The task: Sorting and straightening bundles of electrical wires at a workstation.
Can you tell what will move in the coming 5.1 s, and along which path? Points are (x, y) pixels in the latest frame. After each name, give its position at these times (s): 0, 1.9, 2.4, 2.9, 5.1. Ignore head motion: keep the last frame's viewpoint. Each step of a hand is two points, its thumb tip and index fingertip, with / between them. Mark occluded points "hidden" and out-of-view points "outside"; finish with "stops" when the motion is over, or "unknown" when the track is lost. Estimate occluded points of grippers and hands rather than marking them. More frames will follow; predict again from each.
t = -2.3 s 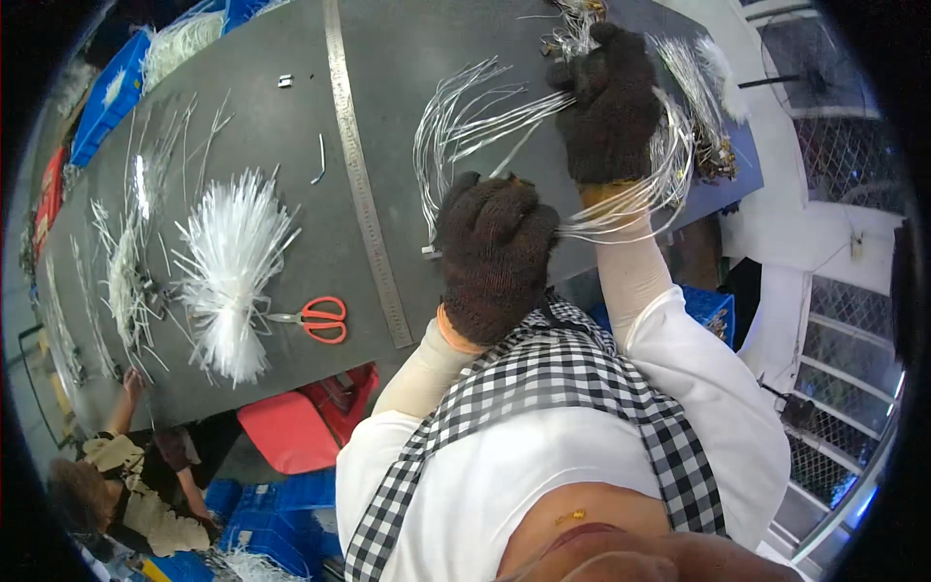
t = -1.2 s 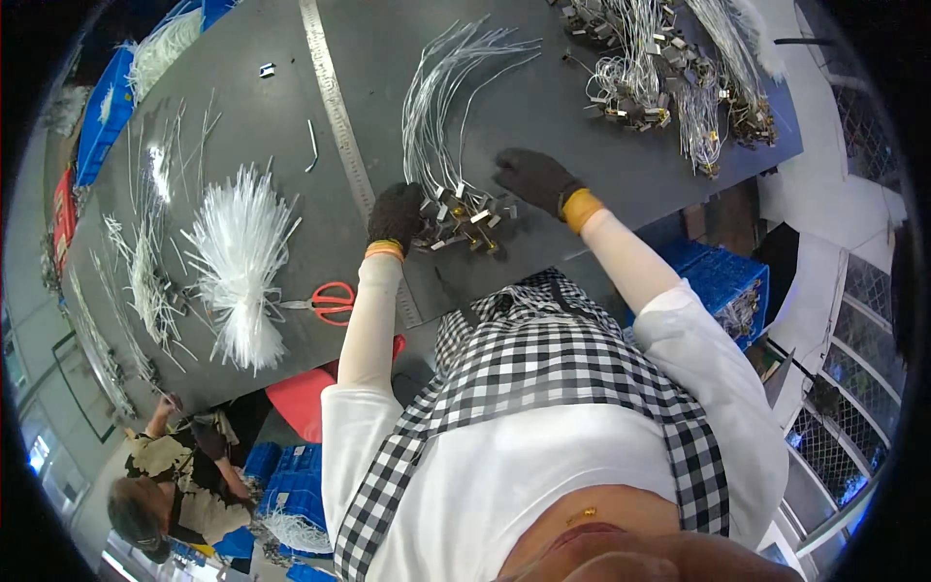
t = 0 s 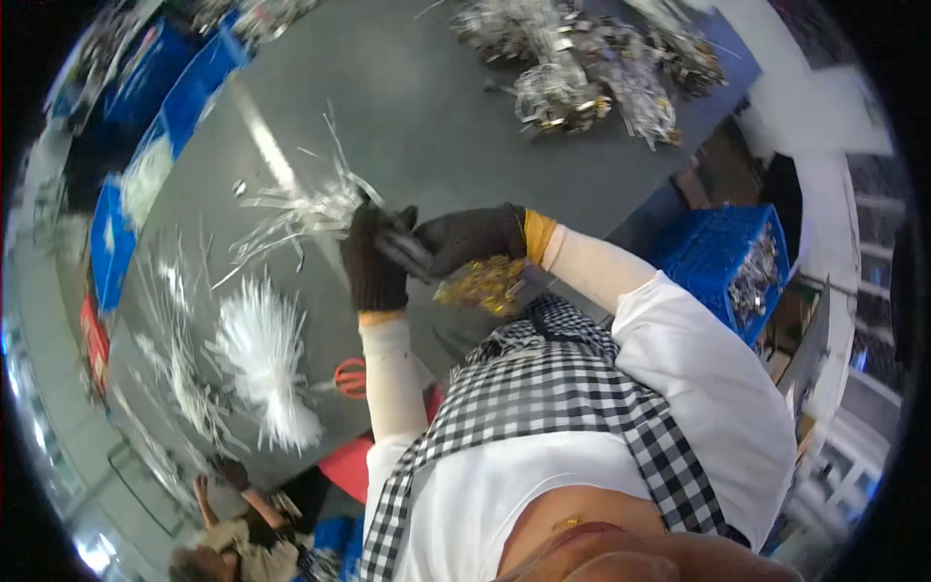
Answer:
large white wire bundle with metal connectors: (393, 244) (456, 187) (396, 222) (432, 250) (548, 284)
left hand: (365, 206)/(381, 197) (394, 251)/(381, 230) (427, 299)/(390, 274) (418, 323)/(405, 295) (560, 319)/(557, 299)
right hand: (427, 281)/(418, 273) (431, 187)/(421, 181) (381, 257)/(378, 247) (481, 302)/(472, 296) (535, 344)/(526, 308)

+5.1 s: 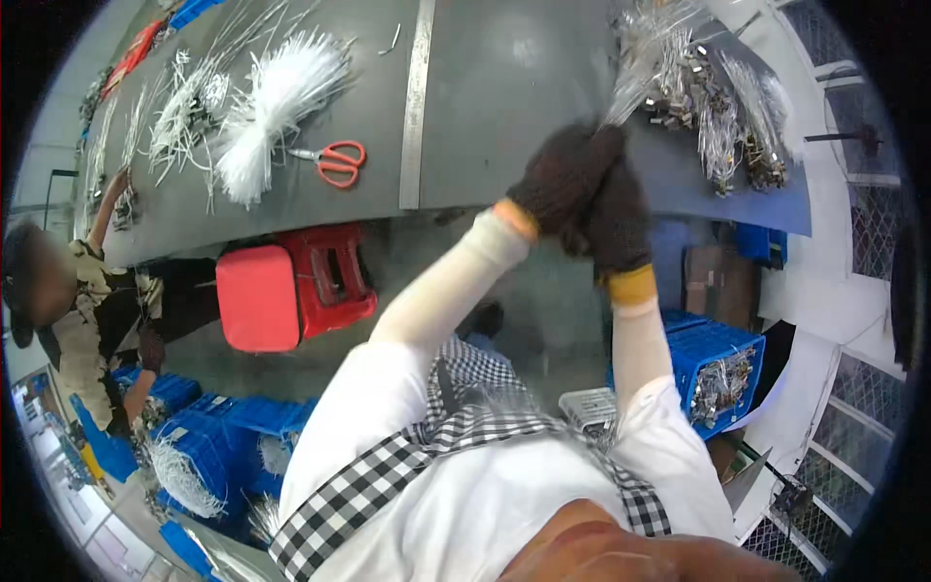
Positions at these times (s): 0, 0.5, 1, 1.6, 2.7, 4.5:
large white wire bundle with metal connectors: (614, 124) (534, 239) (527, 194) (584, 234) (532, 211) (493, 248)
left hand: (608, 162)/(612, 147) (540, 214)/(558, 203) (554, 203)/(550, 188) (561, 255)/(569, 237) (524, 231)/(515, 221) (502, 229)/(527, 230)
right hand: (559, 197)/(577, 146) (527, 299)/(507, 303) (532, 264)/(541, 236) (564, 268)/(571, 255) (512, 260)/(518, 238) (518, 307)/(506, 286)

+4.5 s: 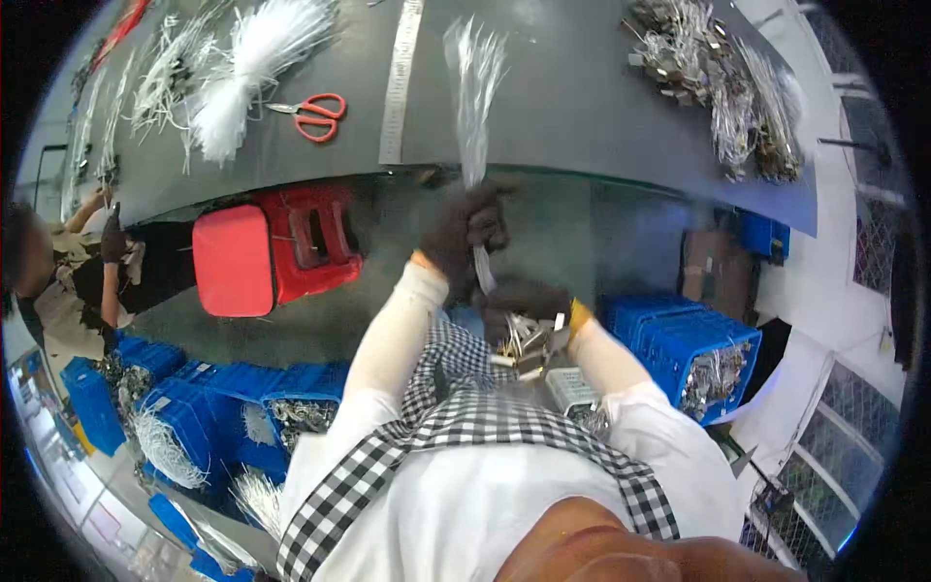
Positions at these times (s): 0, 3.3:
large white wire bundle with metal connectors: (477, 211) (534, 176)
left hand: (487, 190)/(516, 194) (533, 234)/(542, 217)
right hand: (502, 278)/(490, 253) (530, 231)/(523, 210)

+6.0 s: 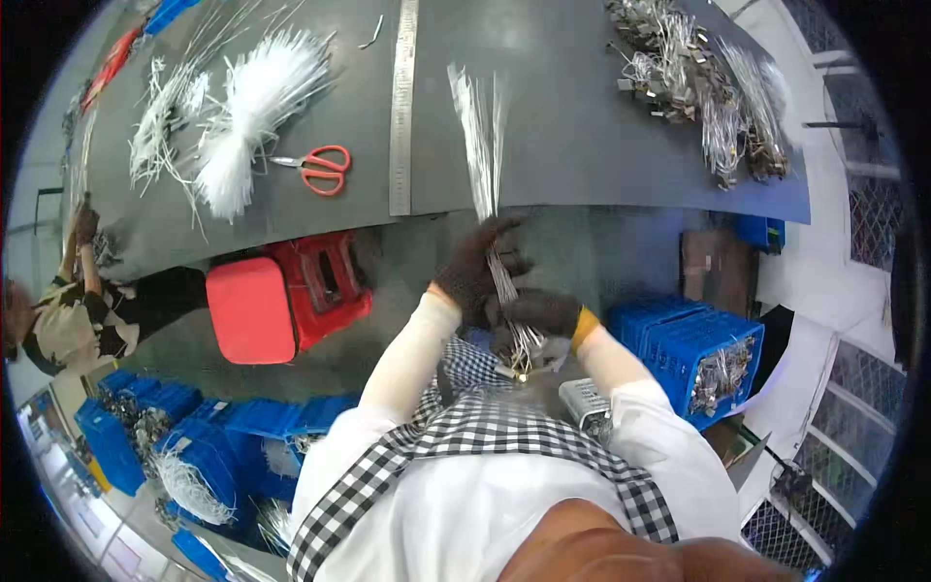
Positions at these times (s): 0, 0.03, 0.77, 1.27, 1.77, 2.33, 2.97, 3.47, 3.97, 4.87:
large white wire bundle with metal connectors: (492, 240) (495, 234) (556, 169) (536, 191) (519, 220) (799, 181) (764, 129) hidden hidden hidden
thin white wire bundle with yellow connectors: hidden hidden hidden hidden hidden (724, 170) (724, 170) (724, 170) (709, 163) (760, 173)
left hand: (501, 234)/(523, 233) (500, 221)/(524, 222) (572, 178)/(561, 173) (538, 245)/(538, 226) (527, 279)/(533, 263) (612, 158)/(597, 138) (582, 152)/(571, 126) (582, 144)/(572, 128) (584, 147)/(574, 125) (757, 183)/(751, 175)
right hand: (505, 317)/(494, 306) (507, 305)/(495, 296) (528, 263)/(527, 237) (519, 274)/(518, 251) (513, 304)/(514, 292) (790, 189)/(786, 178) (761, 130)/(766, 134) (753, 153)/(751, 148) (702, 167)/(708, 170) (741, 180)/(750, 176)

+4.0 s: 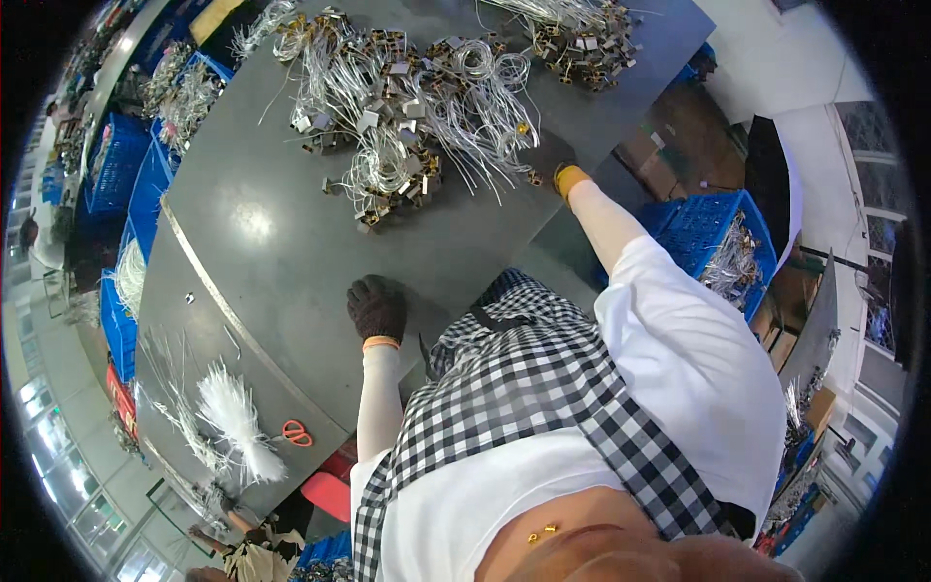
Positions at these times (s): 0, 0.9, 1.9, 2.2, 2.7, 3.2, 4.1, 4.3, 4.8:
thin white wire bundle with yellow connectors: (521, 145) (540, 178) (335, 298) (315, 318) (318, 365) (405, 443) (325, 450) (326, 434) (295, 393)
left hand: (395, 291)/(374, 282) (536, 211)/(533, 188) (357, 302)/(346, 294) (353, 323)/(343, 303) (322, 383)/(295, 369) (405, 412)/(380, 407) (355, 425)/(349, 415) (372, 430)/(369, 417) (326, 390)/(332, 386)
right hand: (518, 157)/(536, 138) (537, 188)/(550, 157) (362, 307)/(339, 283) (350, 326)/(331, 302) (341, 333)/(336, 326) (399, 395)/(394, 401) (329, 430)/(321, 428) (320, 383)/(310, 379) (363, 92)/(344, 90)

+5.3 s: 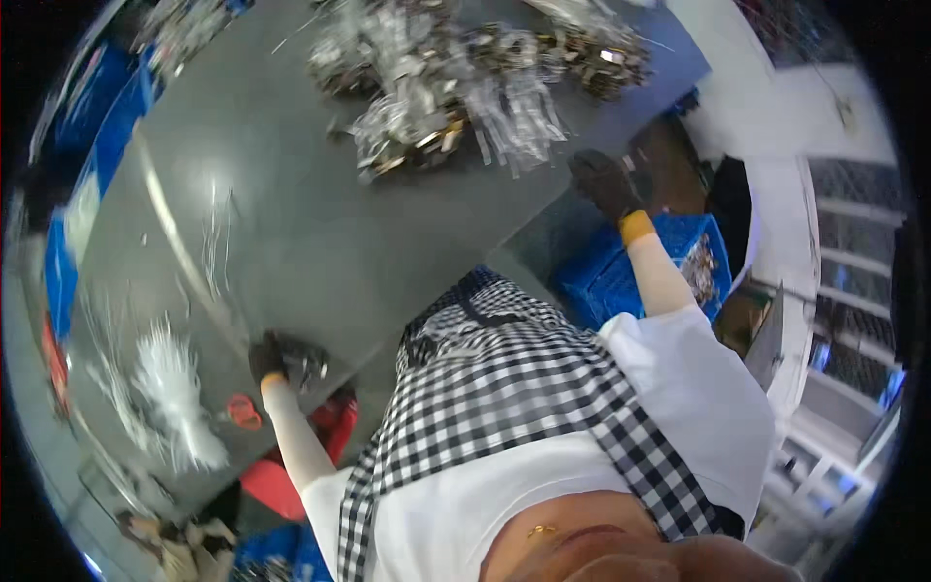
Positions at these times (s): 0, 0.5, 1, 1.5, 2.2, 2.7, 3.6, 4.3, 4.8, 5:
thin white wire bundle with yellow connectors: (240, 323) (231, 288) (245, 310) stops
twisted white wire bundle with metal connectors: hidden (529, 68) (526, 78) (558, 77) (593, 75) (494, 83) (359, 246) (348, 271) (350, 261) (351, 258)
left hand: (278, 338)/(266, 340) (263, 309)/(234, 306) (335, 287)/(310, 274) (349, 259)/(326, 243) (374, 252)/(355, 230) (469, 190)/(409, 124) (382, 284)/(349, 277) (378, 288)/(357, 275) (385, 281)/(348, 268) (390, 276)/(365, 259)
right hand: (573, 174)/(572, 164) (547, 74)/(553, 66) (525, 54)/(530, 41) (572, 52)/(566, 49) (610, 42)/(621, 26) (525, 105)/(507, 81) (384, 283)/(360, 259) (388, 280)/(364, 251) (399, 266)/(372, 250) (397, 268)/(371, 248)

